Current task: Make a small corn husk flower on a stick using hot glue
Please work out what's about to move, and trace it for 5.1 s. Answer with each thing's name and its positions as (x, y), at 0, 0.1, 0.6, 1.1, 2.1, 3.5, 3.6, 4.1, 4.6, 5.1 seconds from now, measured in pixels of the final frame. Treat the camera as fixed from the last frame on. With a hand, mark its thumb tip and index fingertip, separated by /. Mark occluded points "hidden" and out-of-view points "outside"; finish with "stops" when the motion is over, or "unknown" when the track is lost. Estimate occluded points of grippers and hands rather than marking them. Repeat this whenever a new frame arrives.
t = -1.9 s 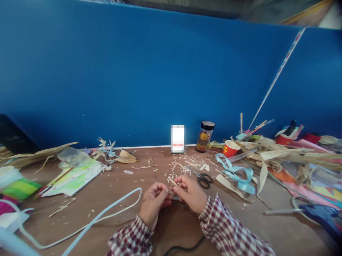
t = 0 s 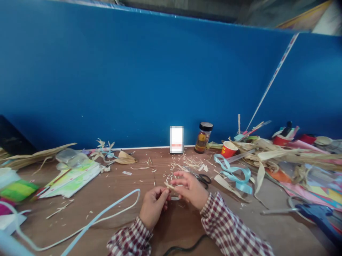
thin wooden stick: (170, 186) (168, 191) (183, 169) (176, 183) (171, 184) (185, 168) (185, 168) (192, 165) (193, 165) (182, 157)
corn husk petal: (168, 187) (171, 187) (173, 187) (167, 187) (171, 188) (174, 189) (176, 192) (177, 197) stops
left hand: (170, 190)/(172, 195) (171, 191)/(172, 198) (172, 192)/(175, 197) (166, 192)/(170, 186) (169, 189)/(170, 194) (170, 192)/(174, 190) stops
right hand: (176, 186)/(175, 175) (172, 191)/(172, 179) (186, 173)/(185, 168) (177, 180)/(175, 178) (175, 184)/(173, 178) (189, 171)/(187, 163) (191, 170)/(189, 161) (198, 166)/(195, 162) (197, 168)/(194, 164) (184, 161)/(183, 163)

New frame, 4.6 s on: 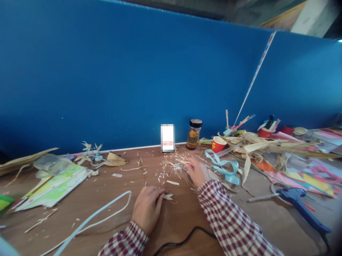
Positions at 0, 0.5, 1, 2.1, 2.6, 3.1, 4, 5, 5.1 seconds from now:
thin wooden stick: (184, 162) (173, 155) (169, 156) (163, 169) (157, 184) (158, 185) (158, 186) stops
corn husk petal: hidden hidden hidden (155, 181) (158, 182) (159, 187) stops
left hand: (163, 194)/(167, 191) (162, 192)/(166, 190) (161, 192)/(166, 191) (156, 184)/(156, 184) (159, 187)/(159, 189) (161, 187)/(162, 190) (162, 188)/(162, 193) stops
right hand: (187, 165)/(185, 161) (175, 159)/(174, 160) (172, 160)/(168, 162) (168, 172)/(161, 167) (164, 185)/(161, 180) (164, 186)/(157, 185) (164, 186)/(157, 190) (163, 188)/(159, 195) (163, 189)/(159, 198)

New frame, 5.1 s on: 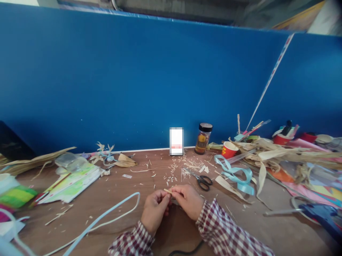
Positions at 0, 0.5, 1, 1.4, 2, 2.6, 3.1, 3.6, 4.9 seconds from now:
thin wooden stick: (168, 191) (176, 180) (169, 191) (184, 174) (179, 186) (173, 184) (168, 193) (171, 189) (169, 193)
left hand: (171, 193)/(171, 199) (169, 191)/(168, 194) (173, 195)/(173, 200) (172, 195)/(174, 196) (170, 193)/(170, 186) (170, 191)/(171, 192) (171, 193)/(169, 182) (174, 195)/(173, 190) (173, 196)/(175, 205)
right hand: (173, 193)/(168, 202) (181, 181)/(176, 176) (174, 192)/(173, 194) (184, 177)/(183, 181) (174, 201)/(174, 192) (176, 187)/(175, 193) (173, 193)/(171, 190) (174, 188)/(175, 197) (173, 191)/(173, 202)

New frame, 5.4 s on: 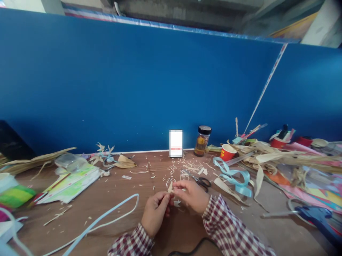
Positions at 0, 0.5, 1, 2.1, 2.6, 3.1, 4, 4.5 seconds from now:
thin wooden stick: (172, 191) (181, 180) (169, 193) (195, 172) (203, 159) (194, 167) (190, 169) (189, 167)
corn husk petal: (170, 188) (175, 193) (172, 195) (173, 201) stops
left hand: (171, 194)/(174, 200) (174, 197)/(177, 205) (173, 198)/(174, 210) (167, 199)/(168, 195) (166, 199)/(170, 192) (169, 200)/(172, 193) stops
right hand: (175, 189)/(172, 188) (183, 180)/(181, 187) (172, 192)/(171, 202) (197, 176)/(199, 176) (204, 162)/(203, 162) (195, 174)/(198, 174) (192, 171)/(193, 172) (194, 171)/(194, 172)

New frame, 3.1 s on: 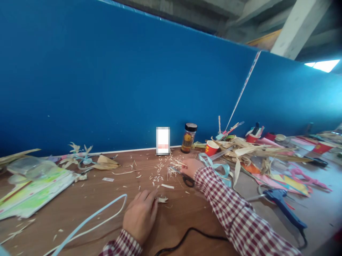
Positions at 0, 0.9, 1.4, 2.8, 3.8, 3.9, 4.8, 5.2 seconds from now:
thin wooden stick: (181, 164) (177, 166) (176, 163) (153, 186) (156, 191) stops
corn husk petal: hidden hidden hidden (155, 187) (159, 186) (158, 188) (159, 188) (157, 194)
left hand: (156, 199)/(159, 191) (156, 199)/(159, 192) (155, 199)/(160, 191) (154, 191)/(155, 183) (158, 193)/(158, 197) (159, 194)/(159, 198) (160, 194)/(160, 200) (160, 194)/(159, 201)
right hand: (182, 171)/(184, 170) (179, 167)/(180, 168) (181, 167)/(181, 169) (160, 188)/(158, 182) (160, 192)/(159, 193) (161, 191)/(159, 197) stops

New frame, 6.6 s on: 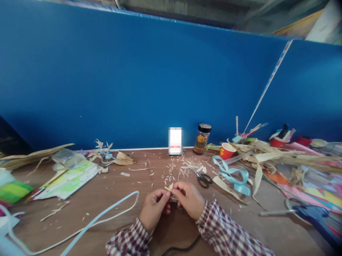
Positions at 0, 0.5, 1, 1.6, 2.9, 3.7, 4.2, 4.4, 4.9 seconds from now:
thin wooden stick: (168, 188) (183, 176) (179, 183) (178, 187) (167, 193) stops
corn husk petal: (171, 187) (173, 190) (173, 191) (174, 195) (167, 187) (169, 193) stops
left hand: (171, 193)/(172, 198) (174, 196)/(173, 202) (171, 197)/(173, 201) (171, 198)/(173, 205) (167, 189)/(166, 188) (171, 193)/(171, 194) (171, 192)/(173, 196) (171, 193)/(172, 197) (171, 192)/(171, 199)
right hand: (173, 190)/(172, 196) (180, 182)/(179, 180) (178, 187)/(176, 187) (176, 188)/(176, 192) (172, 194)/(171, 185) (174, 191)/(168, 193) (174, 190)/(168, 190) (174, 191)/(168, 191) (173, 191)/(168, 193)

